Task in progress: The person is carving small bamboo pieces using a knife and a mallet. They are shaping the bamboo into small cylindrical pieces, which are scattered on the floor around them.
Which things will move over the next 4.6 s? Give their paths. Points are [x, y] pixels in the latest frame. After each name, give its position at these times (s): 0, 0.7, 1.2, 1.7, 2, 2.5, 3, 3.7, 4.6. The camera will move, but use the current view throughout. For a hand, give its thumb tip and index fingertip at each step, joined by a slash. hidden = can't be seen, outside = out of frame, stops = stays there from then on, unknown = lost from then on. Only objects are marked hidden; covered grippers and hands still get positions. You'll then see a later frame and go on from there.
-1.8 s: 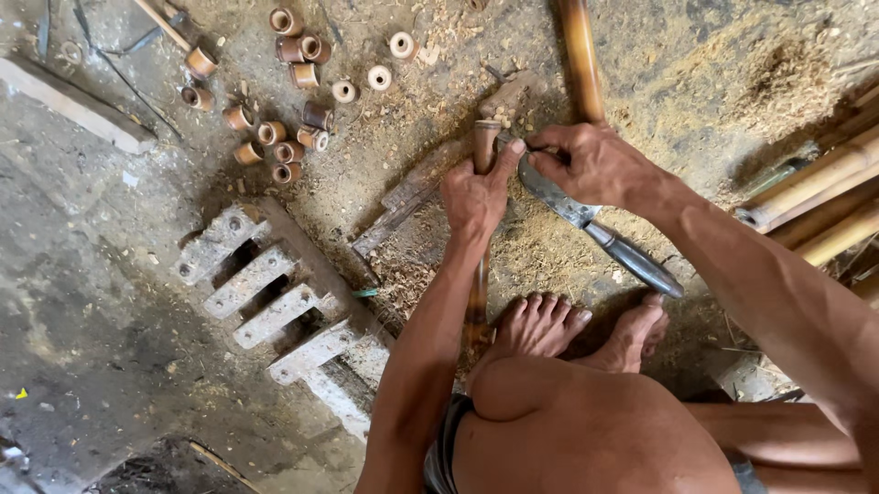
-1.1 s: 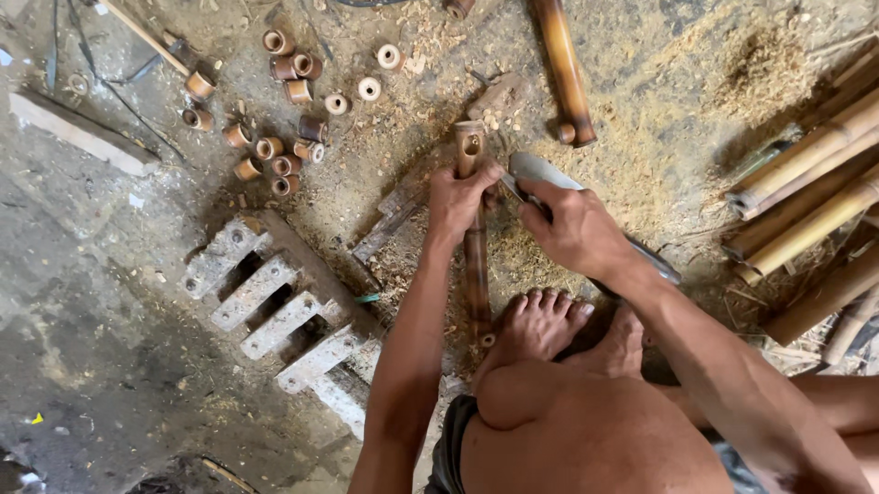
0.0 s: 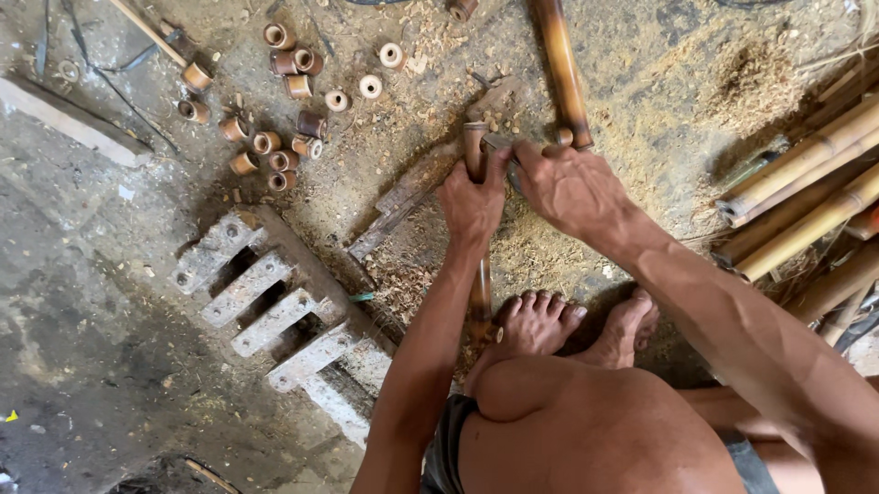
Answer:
scorched bamboo tube with carved side hole: [479, 254] [481, 253] [481, 252] [472, 236] [465, 105] [481, 95] [507, 104] [501, 122] [503, 128]
carving knife with long dark handle: [511, 151] [521, 158] [508, 147] [526, 153] [618, 111] [795, 61] [815, 143] [846, 87] [867, 59]
left hand: [515, 153]/[495, 180] [510, 152]/[498, 184] [520, 156]/[494, 178] [537, 160]/[508, 164] [530, 116]/[497, 101] [524, 91]/[509, 112] [558, 90]/[528, 104] [538, 114]/[519, 129] [536, 122]/[513, 142]
right hand: [527, 171]/[527, 177] [512, 152]/[513, 161] [523, 158]/[535, 170] [538, 156]/[539, 182] [549, 86]/[573, 122] [526, 68]/[587, 62] [553, 96]/[618, 144] [535, 113]/[613, 102] [564, 91]/[645, 122]

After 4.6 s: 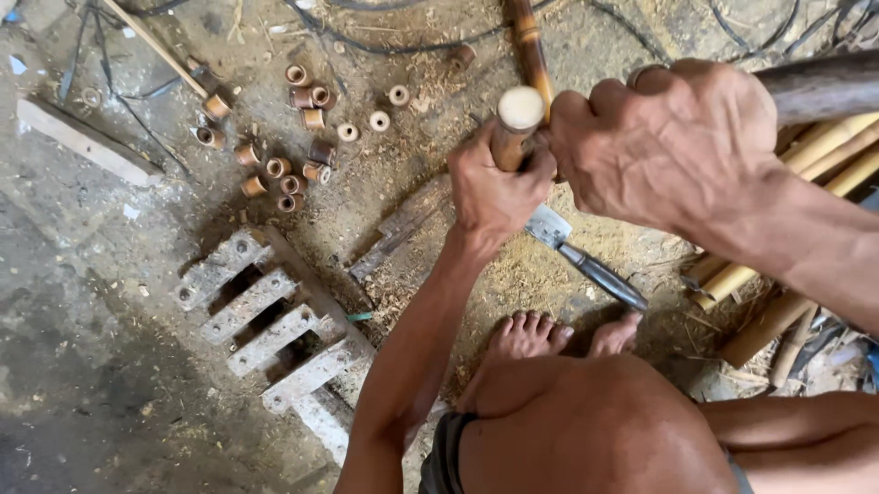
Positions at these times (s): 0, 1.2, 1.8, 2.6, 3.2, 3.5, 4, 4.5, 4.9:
scorched bamboo tube with carved side hole: [510, 148] [513, 133] [519, 142] [478, 149] [520, 142] [507, 130] [507, 130] [499, 146] [494, 129]
carving knife with long dark handle: [783, 93] [769, 127] [769, 203] [739, 180] [790, 154] [636, 212] [685, 185] [746, 153] [617, 208]
left hand: [537, 144]/[518, 160] [548, 126]/[534, 137] [555, 133]/[530, 123] [518, 153]/[504, 159] [550, 147]/[542, 138] [545, 141]/[535, 142] [544, 124]/[527, 140] [531, 148]/[520, 154] [528, 129]/[517, 138]
right hand: [565, 115]/[629, 139] [555, 109]/[615, 145] [571, 150]/[567, 167] [536, 130]/[572, 178] [578, 143]/[595, 162] [539, 117]/[556, 172] [542, 139]/[556, 178] [538, 124]/[595, 158] [566, 185]/[572, 192]

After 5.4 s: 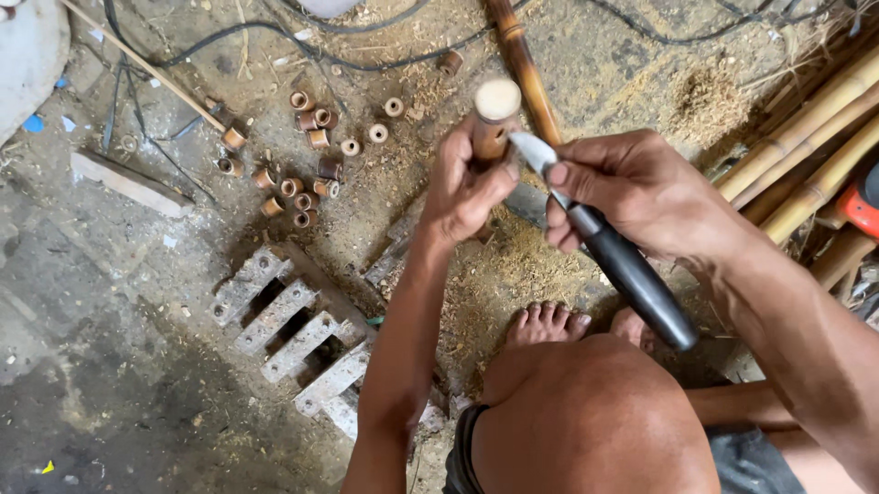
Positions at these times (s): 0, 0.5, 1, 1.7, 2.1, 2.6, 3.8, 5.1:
scorched bamboo tube with carved side hole: [490, 143] [510, 152] [513, 146] [489, 137] [480, 190] [488, 200] [504, 163] [497, 148]
carving knife with long dark handle: [604, 244] [678, 250] [675, 274] [641, 250] [608, 168] [586, 179] [528, 163] [517, 139]
left hand: [511, 173]/[517, 140] [559, 195]/[544, 137] [553, 160]/[527, 112] [529, 151]/[515, 127] [520, 145]/[499, 151] [522, 154]/[506, 152] [543, 158]/[522, 158] [537, 153]/[516, 162]
right hand: [556, 183]/[537, 199] [570, 176]/[573, 198] [579, 150]/[580, 190] [537, 139]/[545, 179] [591, 131]/[588, 155] [555, 169]/[545, 164] [544, 160]/[551, 212] [532, 138]/[522, 179]

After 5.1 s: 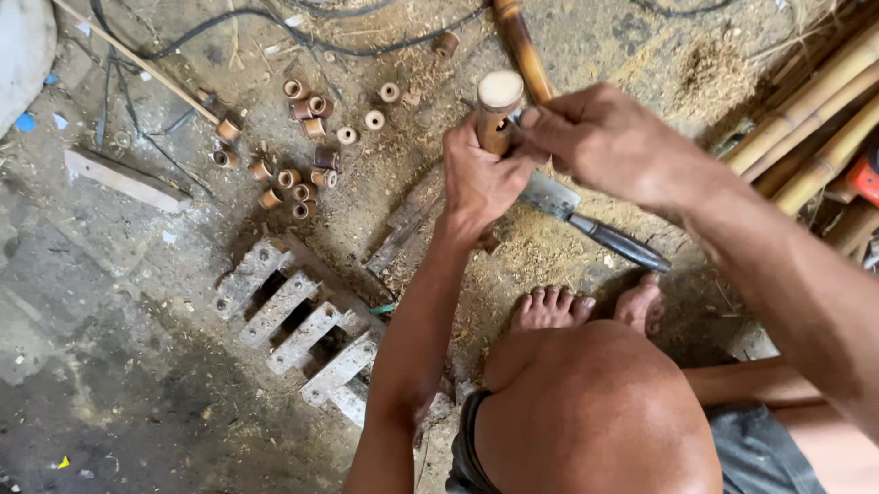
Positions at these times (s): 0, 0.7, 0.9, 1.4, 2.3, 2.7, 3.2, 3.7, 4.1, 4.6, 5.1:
scorched bamboo tube with carved side hole: [494, 134] [476, 132] [472, 117] [488, 205] [496, 135] [509, 126] [490, 132] [471, 121] [467, 200] [482, 218] [483, 219]
carving knife with long dark handle: [515, 123] [694, 179] [701, 144] [693, 173] [773, 140] [738, 160] [695, 160] [660, 159] [657, 170] [657, 159] [666, 69]
left hand: [536, 138]/[514, 148] [512, 129]/[487, 152] [509, 130]/[491, 146] [518, 145]/[504, 156] [531, 143]/[523, 155] [535, 128]/[529, 130] [498, 124]/[494, 127] [484, 114]/[479, 111] [492, 162]/[481, 158] [511, 170]/[504, 146] [513, 137]/[508, 125]
right hand: [531, 122]/[521, 165] [503, 124]/[544, 135] [499, 103]/[549, 131] [510, 122]/[537, 136] [564, 126]/[597, 155] [598, 152]/[589, 121] [530, 136]/[532, 78] [484, 132]/[517, 67] [513, 116]/[522, 148] [512, 130]/[528, 132] [528, 125]/[541, 95]

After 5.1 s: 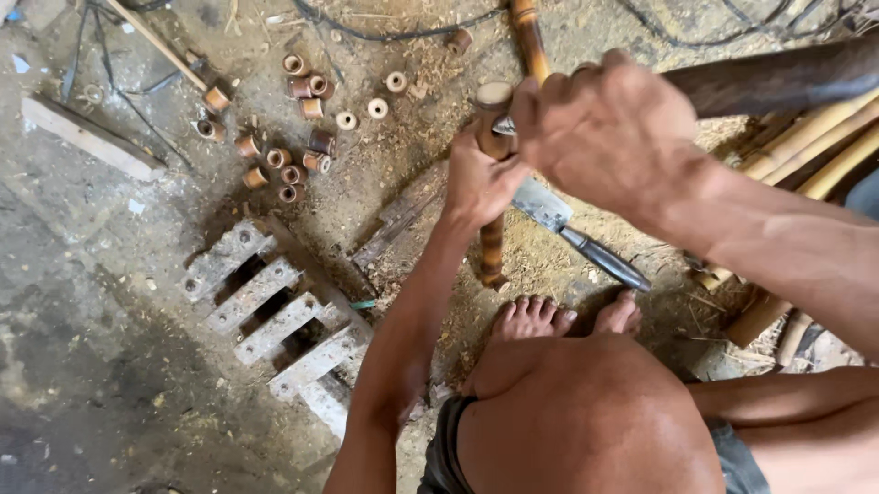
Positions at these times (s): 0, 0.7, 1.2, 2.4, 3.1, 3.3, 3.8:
scorched bamboo tube with carved side hole: [492, 220] [419, 224] [432, 137] [510, 191] [506, 203] [510, 207] [514, 222]
carving knife with long dark handle: [714, 89] [598, 162] hidden [609, 174] stops
small brown bamboo cylinder: [459, 41] [459, 41] [436, 45] [570, 61] [549, 113] [545, 125] [536, 140]
left hand: [532, 140]/[528, 127] [462, 142]/[432, 93] [448, 144]/[421, 116] [521, 81]/[526, 54] [499, 115]/[533, 92] [495, 116]/[540, 101] [521, 149]/[546, 137]
right hand: [553, 130]/[571, 101] [601, 181]/[599, 150] [472, 67]/[431, 46] [553, 87]/[586, 52] [547, 136]/[569, 103] [537, 150]/[561, 121] [532, 159]/[549, 137]

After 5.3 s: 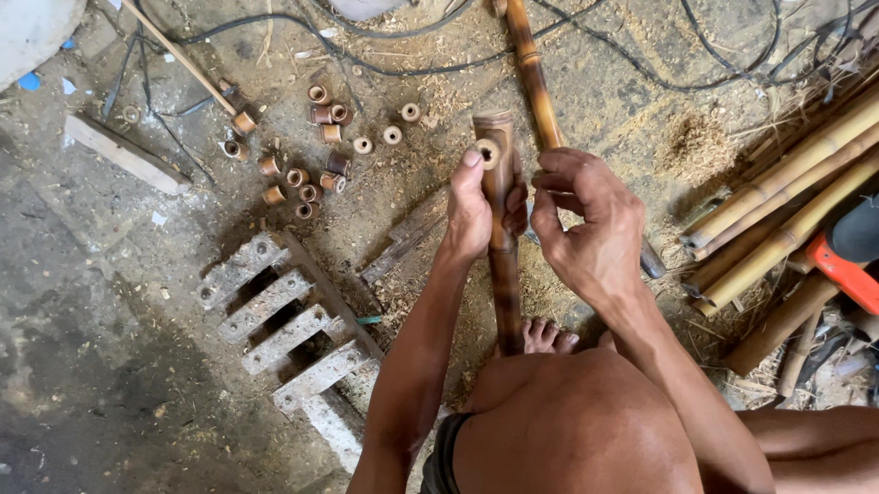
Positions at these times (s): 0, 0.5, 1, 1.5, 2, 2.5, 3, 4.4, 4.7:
scorched bamboo tube with carved side hole: [503, 240] [508, 241] [507, 240] [483, 243] [469, 282] stops
carving knife with long dark handle: [650, 258] [632, 241] [620, 231] [613, 223] [587, 199] [504, 202] [591, 227] [597, 194] [592, 197]
small brown bamboo cylinder: [486, 152] [527, 145] [533, 154] [548, 188] [557, 207] [557, 207] hidden hidden hidden
left hand: [481, 149]/[522, 173] [508, 147]/[534, 167] [481, 127]/[536, 185] [514, 169]/[503, 175] [495, 213]/[491, 223] [492, 212]/[493, 226] [497, 219]/[495, 232] stops
right hand: [544, 194]/[542, 164] [534, 160]/[527, 126] [543, 166]/[539, 145] [570, 222]/[585, 187] [581, 212]/[582, 201] [508, 208]/[508, 221] [522, 201]/[507, 206] [498, 180]/[516, 208] [503, 197]/[515, 219]

